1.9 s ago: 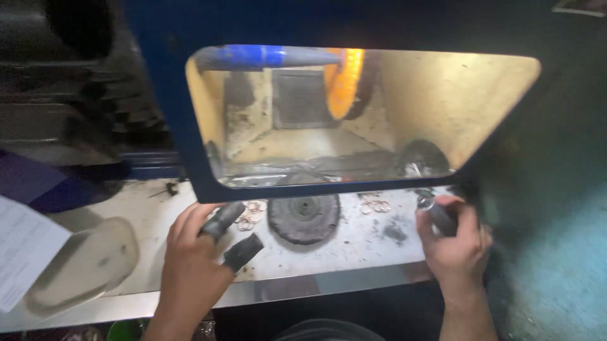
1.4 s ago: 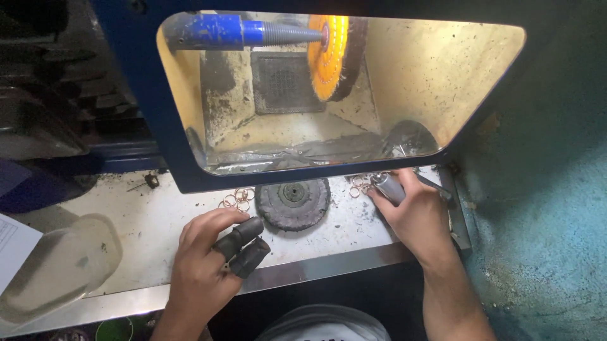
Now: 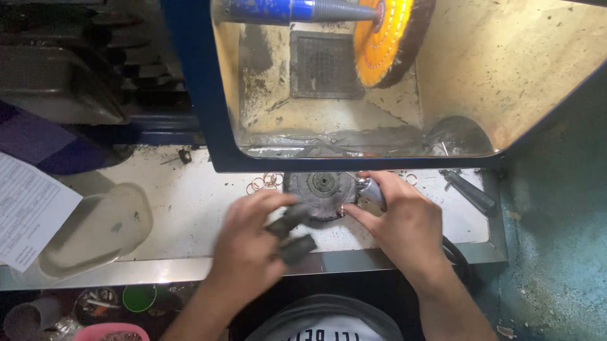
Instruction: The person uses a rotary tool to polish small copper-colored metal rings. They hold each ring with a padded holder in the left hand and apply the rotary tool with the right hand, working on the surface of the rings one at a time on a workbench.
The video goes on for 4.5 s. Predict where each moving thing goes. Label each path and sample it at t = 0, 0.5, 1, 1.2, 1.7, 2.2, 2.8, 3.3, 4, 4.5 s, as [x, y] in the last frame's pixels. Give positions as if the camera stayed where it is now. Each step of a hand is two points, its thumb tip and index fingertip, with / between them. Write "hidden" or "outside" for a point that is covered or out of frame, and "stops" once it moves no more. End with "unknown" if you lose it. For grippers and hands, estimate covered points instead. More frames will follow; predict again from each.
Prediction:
gray rotary tool handpiece: [373, 192] [380, 188] [385, 191] [389, 193] [388, 192] [388, 193] [385, 197] [434, 188] [426, 203] [412, 186]
small copper ring: [342, 209] [344, 212] [341, 212] [343, 214] [343, 215] [342, 214] [341, 214] [341, 212] [342, 213] [345, 228]
left hand: [312, 246]/[297, 207] [318, 227]/[327, 209] [316, 224]/[321, 218] [315, 230]/[322, 220] [320, 225]/[323, 217] [319, 224]/[323, 216] [322, 226]/[330, 203] [328, 227]/[328, 213] [343, 227]/[332, 206] [322, 234]/[322, 234]
right hand: [345, 209]/[362, 177] [348, 209]/[376, 179] [347, 214]/[375, 178] [348, 218]/[376, 180] [350, 217]/[378, 179] [349, 217]/[376, 181] [351, 216]/[391, 177] [416, 186]/[442, 178] [407, 208]/[430, 187] [373, 200]/[423, 174]

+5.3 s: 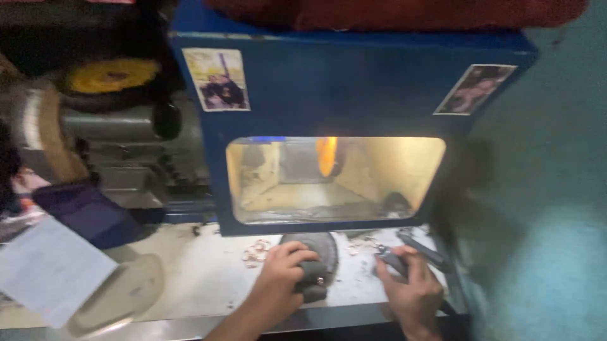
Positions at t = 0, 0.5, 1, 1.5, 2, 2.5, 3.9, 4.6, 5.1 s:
gray rotary tool handpiece: [394, 262] [386, 266] [390, 266] [389, 265] [390, 265] [389, 266] [393, 255] [365, 271] [359, 270]
right hand: [380, 257]/[396, 252] [370, 263]/[386, 258] [373, 261]/[392, 257] [371, 261]/[390, 256] [371, 260]/[391, 255] [373, 262]/[389, 255] [378, 256]/[393, 245] [350, 274]/[363, 260] [346, 274]/[356, 259]

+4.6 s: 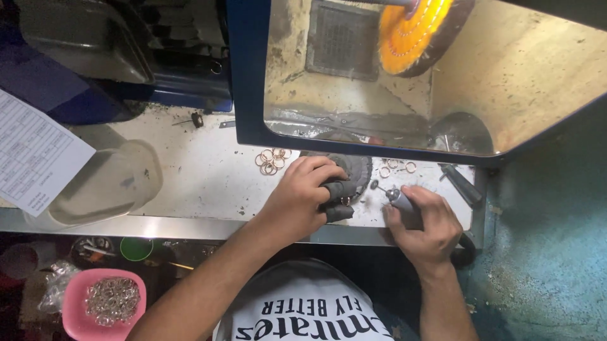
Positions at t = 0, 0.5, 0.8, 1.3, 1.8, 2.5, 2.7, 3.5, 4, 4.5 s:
gray rotary tool handpiece: [404, 204] [399, 202] [386, 205] [380, 202] stops
right hand: [386, 203]/[405, 190] [382, 203]/[397, 188] [370, 208]/[383, 190] [363, 207]/[376, 188] stops

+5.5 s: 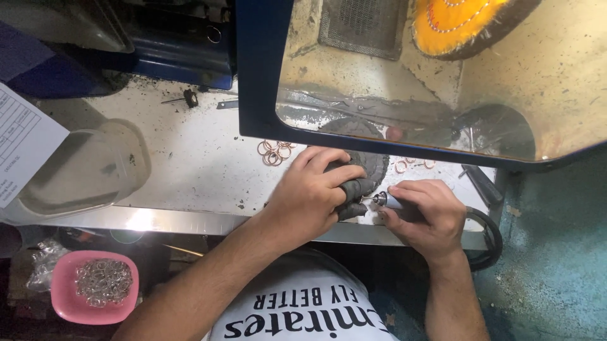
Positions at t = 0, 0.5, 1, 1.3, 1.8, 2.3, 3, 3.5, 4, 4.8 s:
gray rotary tool handpiece: [395, 202] [459, 201] [459, 202] [457, 201] [484, 189] [467, 180] [403, 183] [414, 187] [406, 183] [452, 182]
small copper ring: [359, 200] [365, 197] [360, 202] [271, 162] hidden hidden hidden hidden hidden hidden
small copper ring: hidden hidden hidden hidden [431, 165] [435, 176] [362, 196] stops
left hand: [339, 199]/[346, 199] [361, 210]/[344, 198] [364, 224]/[349, 196] [274, 173]/[258, 158] [318, 230]/[309, 187] [303, 222]/[305, 215] [335, 204]/[344, 199] [337, 201]/[346, 195] [357, 214]/[340, 203] [341, 204]/[348, 202]
right hand: [378, 209]/[392, 189] [446, 196]/[462, 189] [448, 195]/[462, 189] [446, 194]/[459, 190] [463, 184]/[491, 173] [442, 176]/[461, 180] [369, 198]/[398, 161] [370, 201]/[404, 164] [365, 200]/[394, 164] [441, 180]/[460, 170]

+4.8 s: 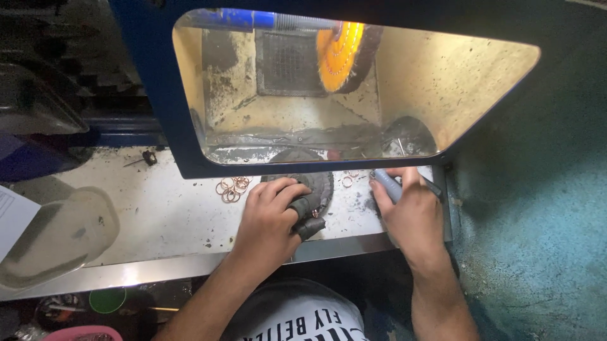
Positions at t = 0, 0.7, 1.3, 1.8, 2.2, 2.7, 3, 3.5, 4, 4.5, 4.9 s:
gray rotary tool handpiece: [388, 185] [354, 213] [347, 212] [350, 211] [349, 212] [349, 211] [350, 211] [350, 212] [350, 212] [398, 206] [392, 200]
left hand: [298, 223]/[302, 219] [294, 218]/[303, 217] [292, 219]/[301, 218] [294, 221]/[302, 219] [296, 221]/[304, 217] [295, 219]/[304, 217] [296, 219]/[303, 217] [294, 219]/[302, 218] [296, 220]/[302, 219] [315, 226]/[300, 222] [306, 225]/[298, 218]
right hand: [379, 186]/[393, 174] [334, 219]/[348, 201] [330, 219]/[344, 199] [334, 220]/[346, 199] [330, 219]/[345, 200] [331, 220]/[344, 201] [331, 219]/[345, 201] [330, 219]/[345, 200] [332, 221]/[344, 201] [379, 208]/[405, 197] [375, 198]/[398, 195]

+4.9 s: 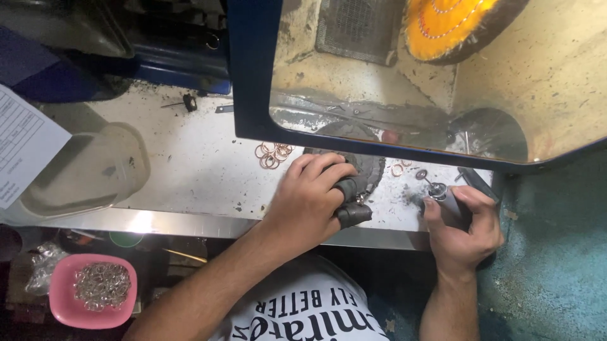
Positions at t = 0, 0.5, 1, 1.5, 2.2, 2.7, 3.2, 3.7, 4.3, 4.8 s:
gray rotary tool handpiece: [448, 203] [445, 202] [448, 200] [439, 172] [376, 185] [397, 184] [403, 183] [406, 187] [460, 181] [404, 211]
small copper ring: hidden hidden hidden [413, 165] [355, 194] stops
left hand: [345, 211]/[340, 201] [352, 214]/[346, 192] [252, 172]/[244, 165] [291, 205]/[274, 170] [296, 215]/[284, 209] [332, 206]/[340, 199] [332, 201]/[341, 196] [329, 203]/[340, 198] [351, 206]/[347, 191] [330, 206]/[341, 199]
right hand: [429, 197]/[456, 198] [430, 196]/[453, 195] [431, 194]/[452, 192] [415, 168]/[442, 175] [357, 197]/[369, 168] [368, 196]/[391, 168] [363, 201]/[395, 170] [366, 199]/[405, 164] [443, 173]/[468, 172] [384, 211]/[407, 198]

